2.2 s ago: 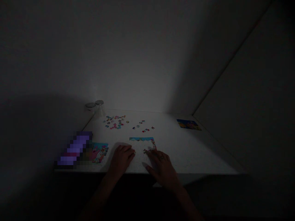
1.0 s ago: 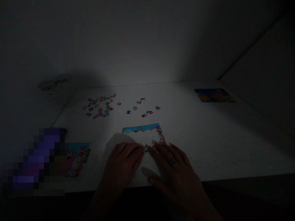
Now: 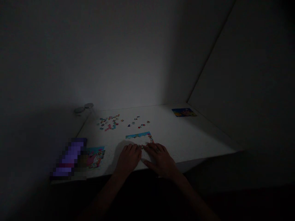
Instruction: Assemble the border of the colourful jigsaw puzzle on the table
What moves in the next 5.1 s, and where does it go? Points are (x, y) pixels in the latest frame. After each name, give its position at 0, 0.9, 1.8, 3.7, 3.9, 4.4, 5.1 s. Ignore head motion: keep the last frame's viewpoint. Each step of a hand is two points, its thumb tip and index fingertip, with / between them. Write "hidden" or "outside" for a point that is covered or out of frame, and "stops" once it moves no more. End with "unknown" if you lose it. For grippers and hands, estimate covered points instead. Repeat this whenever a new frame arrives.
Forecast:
left hand: (139, 152)/(141, 149) (138, 150)/(140, 148) (137, 152)/(142, 148) (173, 161)/(190, 160) (150, 173)/(157, 172) (134, 153)/(140, 147) (138, 155)/(141, 146)
right hand: (145, 162)/(144, 147) (145, 163)/(143, 148) (147, 161)/(143, 145) (149, 159)/(144, 146) (148, 159)/(144, 147) (149, 158)/(143, 145) (150, 157)/(144, 146)

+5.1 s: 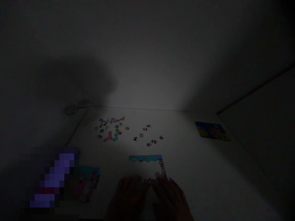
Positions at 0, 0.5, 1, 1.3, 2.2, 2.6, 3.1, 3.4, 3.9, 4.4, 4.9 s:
small yellow-green jigsaw piece: (145, 129) (145, 129) (145, 129) (145, 129) (151, 133) (153, 133) (155, 135) (149, 147) (143, 182) stops
left hand: (143, 197)/(149, 183) (141, 195)/(148, 183) (137, 195)/(148, 183) (139, 195)/(149, 182) (138, 192)/(146, 183) (137, 192)/(146, 182) (138, 193)/(145, 184) (132, 189)/(138, 181) (134, 184)/(137, 175) (137, 183)/(138, 177) (139, 185)/(141, 179)
right hand: (158, 199)/(153, 184) (158, 199)/(153, 184) (163, 164)/(158, 156) (148, 133)/(145, 128) (153, 135)/(152, 133) (154, 135)/(153, 133) (155, 138)/(155, 135) (151, 151)/(150, 150) (147, 179)/(145, 180) (150, 195)/(146, 188) (150, 194)/(145, 185)

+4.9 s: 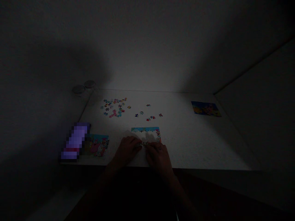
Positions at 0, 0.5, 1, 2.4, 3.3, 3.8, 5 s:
right hand: (148, 152)/(145, 146) (148, 151)/(145, 147) (148, 151)/(144, 147) (148, 152)/(144, 147) (147, 152)/(145, 148) (156, 155)/(152, 150) (159, 149)/(158, 145)

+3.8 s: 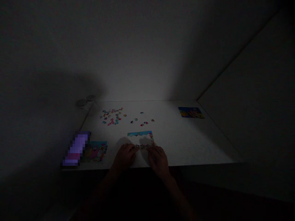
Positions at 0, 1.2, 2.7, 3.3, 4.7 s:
right hand: (150, 155)/(146, 150) (153, 149)/(152, 147) stops

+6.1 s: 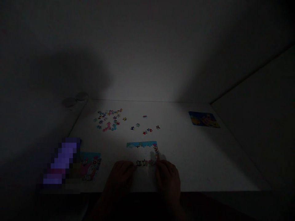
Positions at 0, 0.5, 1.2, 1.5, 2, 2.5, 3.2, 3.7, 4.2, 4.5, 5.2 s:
small pale teal jigsaw piece: (138, 125) (138, 125) (138, 125) (138, 125) (138, 125) (138, 125) (139, 125) (141, 129) (133, 148) (127, 165) (134, 163)
left hand: (130, 172)/(136, 168) (130, 173)/(136, 168) (131, 173)/(136, 169) (130, 173)/(136, 169) (131, 172)/(136, 169) (130, 172)/(136, 168) (128, 173)/(133, 171) (127, 173)/(132, 174) (121, 171)/(127, 164) (122, 171)/(126, 162) (133, 164)/(133, 162)
right hand: (158, 169)/(156, 164) (158, 169)/(156, 164) (157, 169)/(156, 164) (158, 169)/(156, 164) (157, 169)/(157, 164) (159, 168)/(158, 164) (140, 128)/(140, 125) (142, 130)/(144, 127) (133, 148)/(133, 148) (139, 160)/(136, 160) (142, 176)/(139, 165)

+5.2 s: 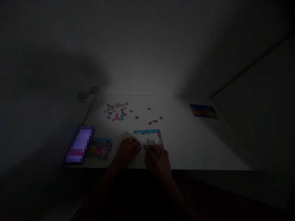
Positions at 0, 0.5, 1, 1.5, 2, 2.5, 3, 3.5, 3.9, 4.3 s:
left hand: (140, 148)/(139, 146) (141, 149)/(140, 146) (141, 149)/(141, 146) (141, 150)/(142, 149) (141, 151)/(142, 150) (140, 152)/(144, 149) (138, 154)/(145, 149) (137, 146)/(141, 140) (141, 146)/(140, 134) (142, 148)/(139, 133)
right hand: (148, 156)/(145, 148) (148, 155)/(146, 148) (148, 155)/(146, 148) (148, 156)/(146, 148) (148, 156)/(146, 148) (148, 157)/(145, 149) (152, 158)/(149, 150) (164, 155)/(162, 146) (164, 154)/(161, 148) (163, 155)/(161, 148)

